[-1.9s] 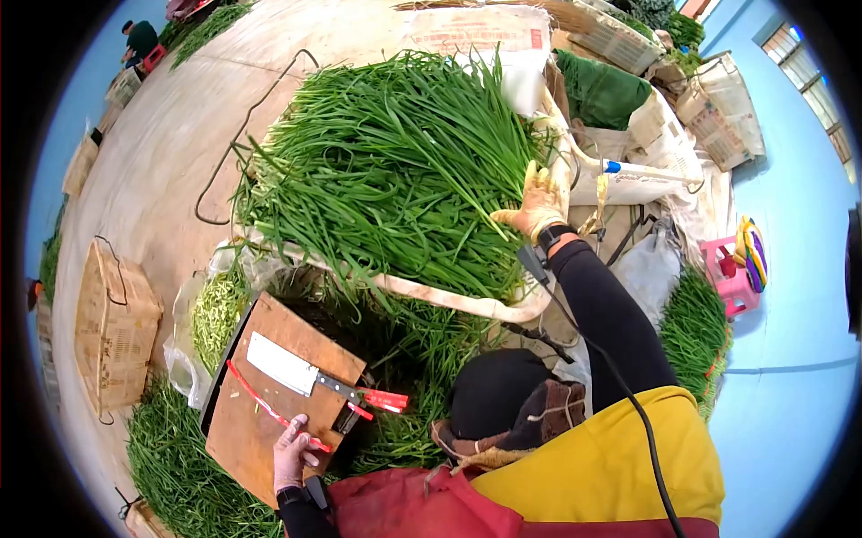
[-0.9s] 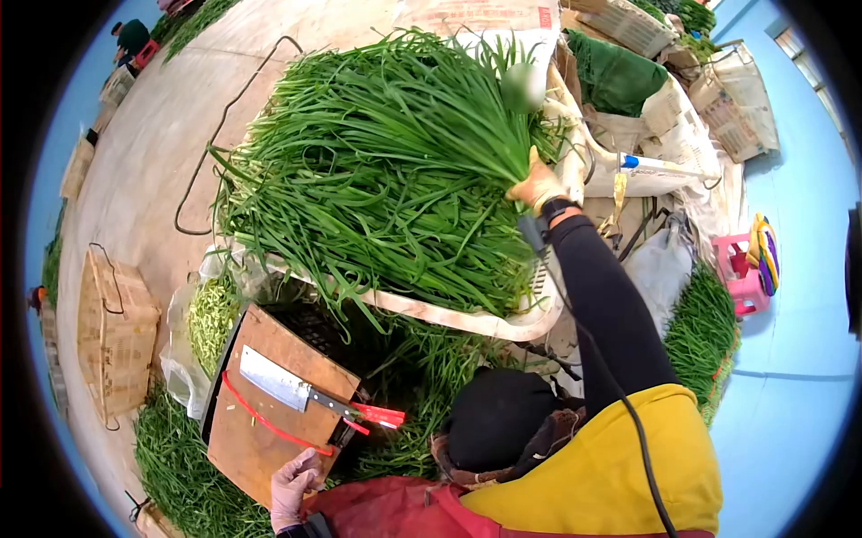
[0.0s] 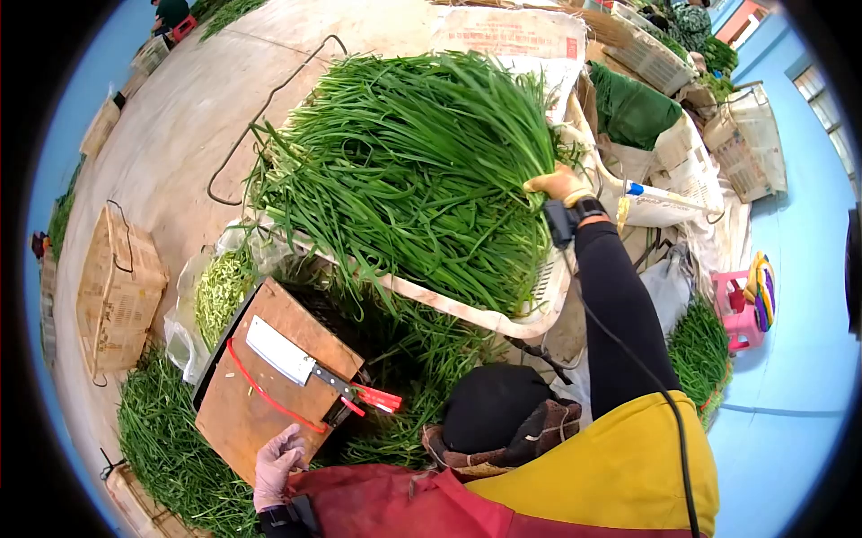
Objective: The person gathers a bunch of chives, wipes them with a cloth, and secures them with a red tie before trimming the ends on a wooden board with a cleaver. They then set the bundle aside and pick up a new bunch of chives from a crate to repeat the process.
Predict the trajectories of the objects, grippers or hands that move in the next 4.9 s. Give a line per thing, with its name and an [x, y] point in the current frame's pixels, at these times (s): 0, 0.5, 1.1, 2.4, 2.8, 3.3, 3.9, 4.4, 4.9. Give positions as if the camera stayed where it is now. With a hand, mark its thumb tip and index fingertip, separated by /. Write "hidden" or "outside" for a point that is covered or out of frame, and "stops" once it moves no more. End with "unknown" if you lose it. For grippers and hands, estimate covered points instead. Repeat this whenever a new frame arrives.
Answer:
bunch of green chives: [505, 128] [562, 200] [506, 286] [214, 527] [231, 508] [230, 537] outside [203, 495] [205, 492]
left hand: [299, 448]/[295, 427] [361, 404]/[367, 371] [474, 328]/[474, 310] [241, 502]/[257, 436] [249, 479]/[263, 440] [239, 491]/[256, 443] [228, 531]/[233, 484] [210, 478]/[221, 456] [214, 460]/[216, 452]
right hand: [528, 183]/[553, 159] [571, 264]/[516, 251] [510, 300]/[484, 301] [325, 513]/[298, 472] [321, 495]/[294, 467] [342, 525]/[294, 477] outside/[314, 526] [274, 491]/[263, 466] [277, 463]/[273, 443]

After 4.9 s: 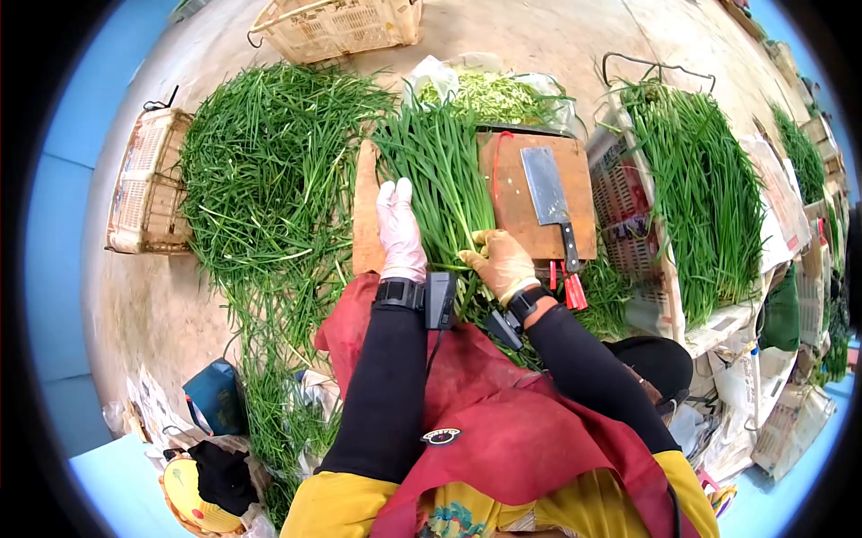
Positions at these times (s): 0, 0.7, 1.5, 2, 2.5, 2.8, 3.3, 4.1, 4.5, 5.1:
few chive stalks: hidden hidden [403, 167] [398, 183] [441, 214] [443, 214] [435, 204] [429, 224] [464, 245] [474, 231]
left hand: [402, 181]/[394, 179] [413, 174]/[424, 184] [421, 177]/[424, 181] [417, 174]/[423, 178] [455, 206]/[459, 214] [454, 205]/[457, 214] [444, 192]/[450, 203] [434, 191]/[451, 188] [457, 195]/[472, 195] [480, 204]/[485, 207]
right hand: [470, 249]/[481, 232] [485, 242]/[493, 238] [512, 261]/[524, 263] [505, 266]/[506, 261] [515, 257]/[517, 258] [497, 265]/[499, 266] [512, 256]/[513, 251] [568, 281]/[561, 253] [543, 285]/[530, 262] [525, 292]/[504, 282]

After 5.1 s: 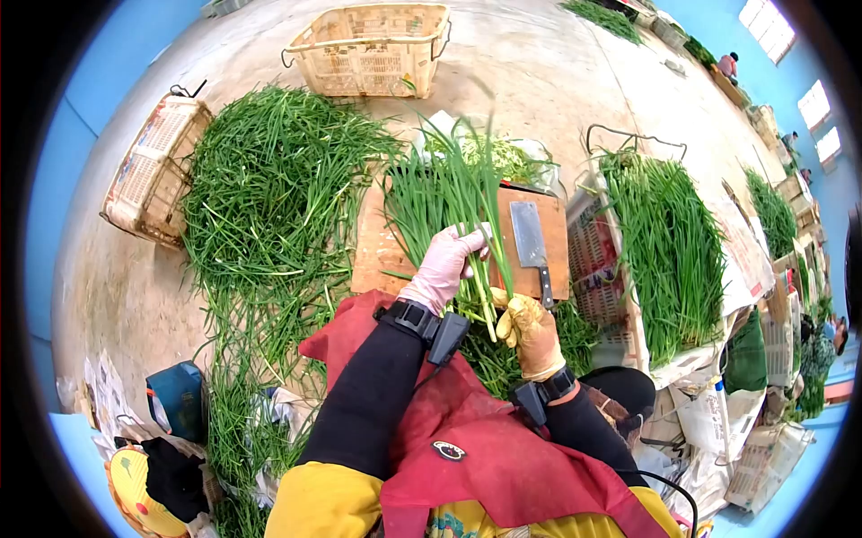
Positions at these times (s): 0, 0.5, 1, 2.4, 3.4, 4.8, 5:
few chive stalks: [478, 249] [478, 243] [520, 286] [523, 280] [587, 284] [535, 311] [523, 319]
left hand: [486, 227]/[489, 232] [510, 247]/[506, 259] [525, 266]/[523, 272] [515, 278]/[516, 274] [454, 225]/[476, 226] [231, 374]/[232, 372] [200, 416]/[201, 415]
right hand: [515, 299]/[497, 295] [506, 293]/[497, 286] [535, 291]/[525, 291] [518, 333]/[519, 297] [586, 362]/[583, 305] [540, 364]/[545, 315] [536, 372]/[538, 326]

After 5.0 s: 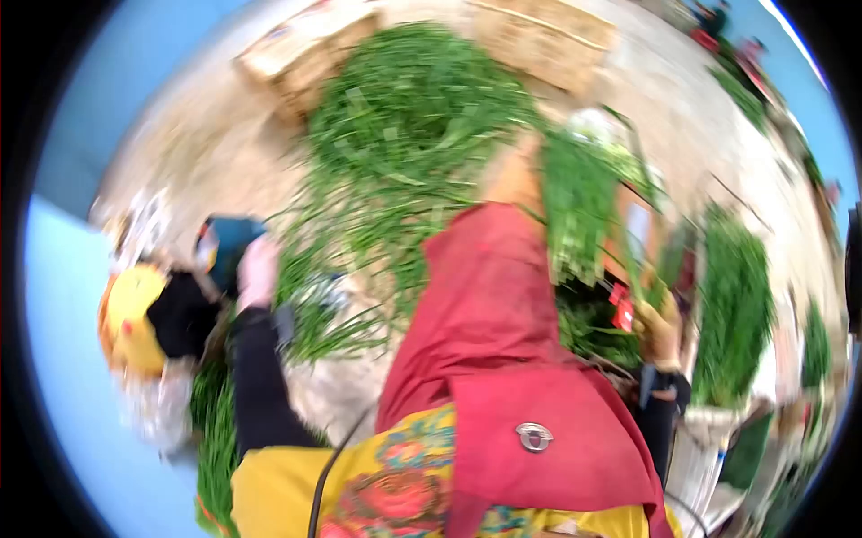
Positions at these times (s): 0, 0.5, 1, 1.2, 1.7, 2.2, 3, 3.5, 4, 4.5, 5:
bunch of green chives: [579, 202] [579, 202] [579, 202] [579, 202] [579, 202] [579, 202] [579, 202] [576, 198] [577, 191] [581, 187] [611, 158]
few chive stalks: [644, 256] [655, 253] [676, 285] [703, 296] [711, 304] [660, 274] [553, 180] hidden hidden hidden hidden
left hand: [279, 242]/[278, 245] [484, 227]/[486, 225] [643, 275]/[636, 290] [623, 271]/[618, 286] [606, 340]/[600, 311] [669, 292]/[665, 258] [570, 150]/[576, 158] [560, 181]/[547, 181] [570, 181]/[562, 178] [595, 180]/[585, 185] [627, 164]/[625, 163]
right hand: [642, 300]/[648, 271] [642, 300]/[649, 270] [660, 320]/[667, 297] [680, 330]/[684, 305] [689, 332]/[697, 303] [633, 321]/[637, 294] [601, 325]/[604, 311] [595, 237]/[608, 236] [586, 214]/[606, 216] [583, 198]/[580, 217] [608, 182]/[601, 176]

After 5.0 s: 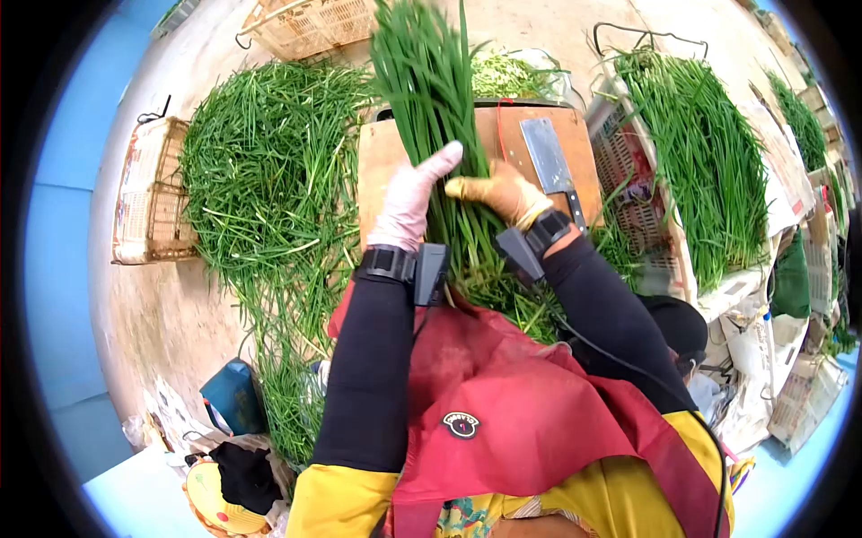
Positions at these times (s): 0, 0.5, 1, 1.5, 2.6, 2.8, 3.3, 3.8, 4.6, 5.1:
bunch of green chives: [438, 134] [451, 122] [444, 105] [384, 134] [247, 261] [277, 284] [500, 371] [340, 355] [375, 376] [417, 369]
left hand: [457, 143]/[459, 131] [455, 187]/[444, 142] [479, 189]/[432, 98] [436, 120]/[426, 99] unknown
right hand: [449, 183]/[443, 165] [440, 182]/[426, 146] [429, 159]/[408, 130] [458, 213]/[459, 118] [556, 333]/[549, 303] [586, 353]/[580, 275] [543, 226]/[545, 205] [557, 307]/[549, 257] [565, 318]/[570, 286] [527, 291]/[524, 272]

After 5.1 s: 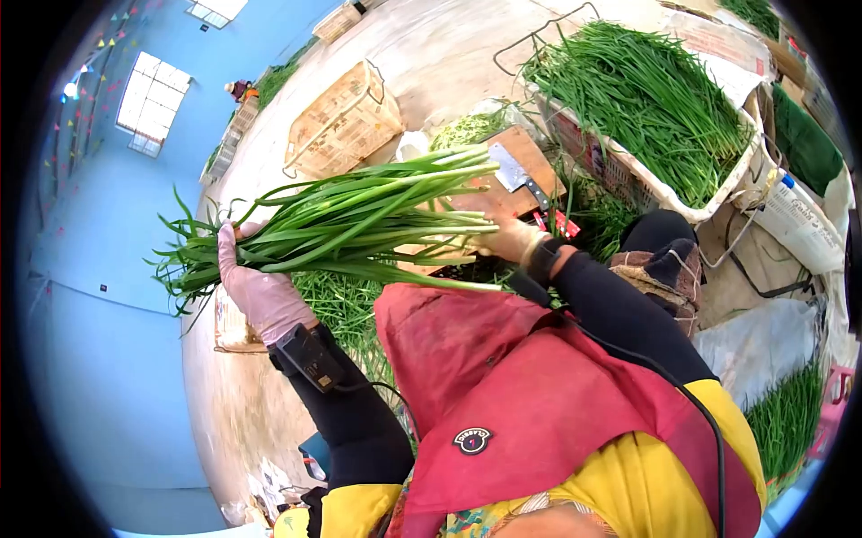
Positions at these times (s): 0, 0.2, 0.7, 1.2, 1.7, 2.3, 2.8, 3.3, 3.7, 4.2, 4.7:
bunch of green chives: [337, 222] [326, 231] [330, 228] [326, 261] [334, 285] [306, 299] stops
left hand: [223, 224]/[234, 220] [221, 232]/[231, 226] [227, 232]/[238, 229] [219, 269]/[221, 262] [228, 303]/[226, 293] [213, 323]/[207, 312] [216, 325]/[214, 316] [232, 327]/[223, 315] [237, 331]/[224, 318] [232, 324]/[220, 313] [231, 312]/[224, 297]
right hand: [475, 241]/[477, 233] [541, 269]/[543, 266] [435, 228]/[425, 219] [527, 264]/[525, 249] [448, 276]/[406, 255] [526, 267]/[512, 247] [508, 255]/[508, 246] [437, 288]/[427, 286] [453, 282]/[450, 281] [473, 272]/[464, 245] [528, 269]/[529, 265]

